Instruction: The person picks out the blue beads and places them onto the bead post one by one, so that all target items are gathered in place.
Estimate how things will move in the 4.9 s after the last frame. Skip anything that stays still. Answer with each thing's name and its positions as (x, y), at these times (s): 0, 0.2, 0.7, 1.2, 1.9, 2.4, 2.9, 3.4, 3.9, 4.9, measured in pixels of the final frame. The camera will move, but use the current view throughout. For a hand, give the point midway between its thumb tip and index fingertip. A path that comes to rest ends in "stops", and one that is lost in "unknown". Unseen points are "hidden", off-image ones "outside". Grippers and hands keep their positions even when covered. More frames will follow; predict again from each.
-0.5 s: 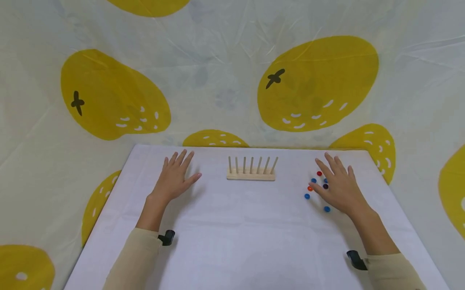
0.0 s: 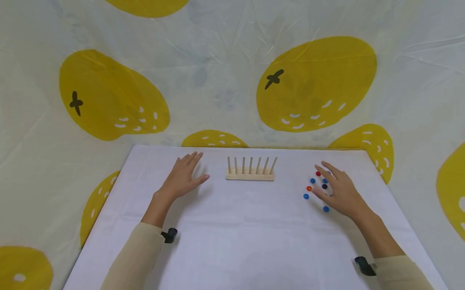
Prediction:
blue bead: (306, 196) (306, 196) (306, 196) (306, 196) (306, 196) (307, 196) (306, 196) (301, 191) (291, 179) (255, 155)
left hand: (209, 165) (213, 164) (224, 168) (232, 171) (233, 175) stops
right hand: (319, 180) (318, 183) (315, 193) (314, 198) (313, 198) (313, 199) (311, 199) (306, 194) (296, 181) (260, 157)

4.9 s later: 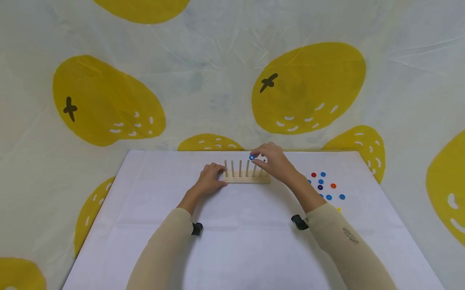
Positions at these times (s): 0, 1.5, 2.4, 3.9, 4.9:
blue bead: (251, 157) (225, 161) (226, 175) stops
right hand: (256, 160) (229, 163) (231, 163) (302, 184) (326, 212)

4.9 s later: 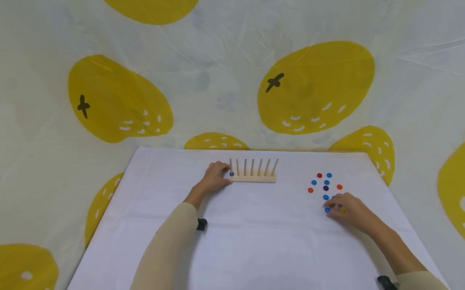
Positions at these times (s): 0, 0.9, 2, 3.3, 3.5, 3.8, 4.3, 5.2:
blue bead: (328, 209) (321, 202) (266, 162) (231, 159) (231, 159) (231, 160) (231, 172) (231, 172)
right hand: (331, 213) (326, 205) (271, 165) (234, 161) (235, 162) (235, 163) (236, 162) (273, 160)

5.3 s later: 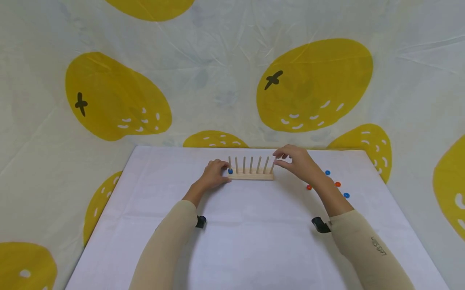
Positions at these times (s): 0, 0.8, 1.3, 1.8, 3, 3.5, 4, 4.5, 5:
blue bead: (324, 194) (324, 194) (324, 194) (324, 194) (300, 170) (278, 162) (254, 156) (237, 154) (229, 156)
right hand: (279, 160) (321, 186) (327, 195) (327, 196) (305, 173) (282, 164) (259, 159) (241, 156) (233, 157)

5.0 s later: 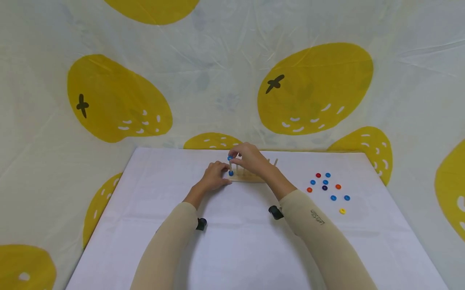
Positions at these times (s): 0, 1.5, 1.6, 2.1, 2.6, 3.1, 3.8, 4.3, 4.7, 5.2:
blue bead: (230, 158) (231, 171) stops
right hand: (234, 160) (237, 161) (238, 160) (256, 158) (286, 163) (315, 177) (335, 196) (337, 201) (337, 201) (334, 199)

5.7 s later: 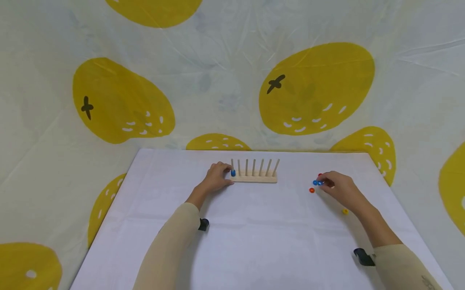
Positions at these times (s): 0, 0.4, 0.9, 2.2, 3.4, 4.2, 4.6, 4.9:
blue bead: (320, 182) (300, 170) (273, 163) (236, 157) (232, 161) (233, 170) stops
right hand: (325, 186) (305, 173) (278, 166) (239, 158) (236, 162) (239, 161) (250, 160) (273, 161)

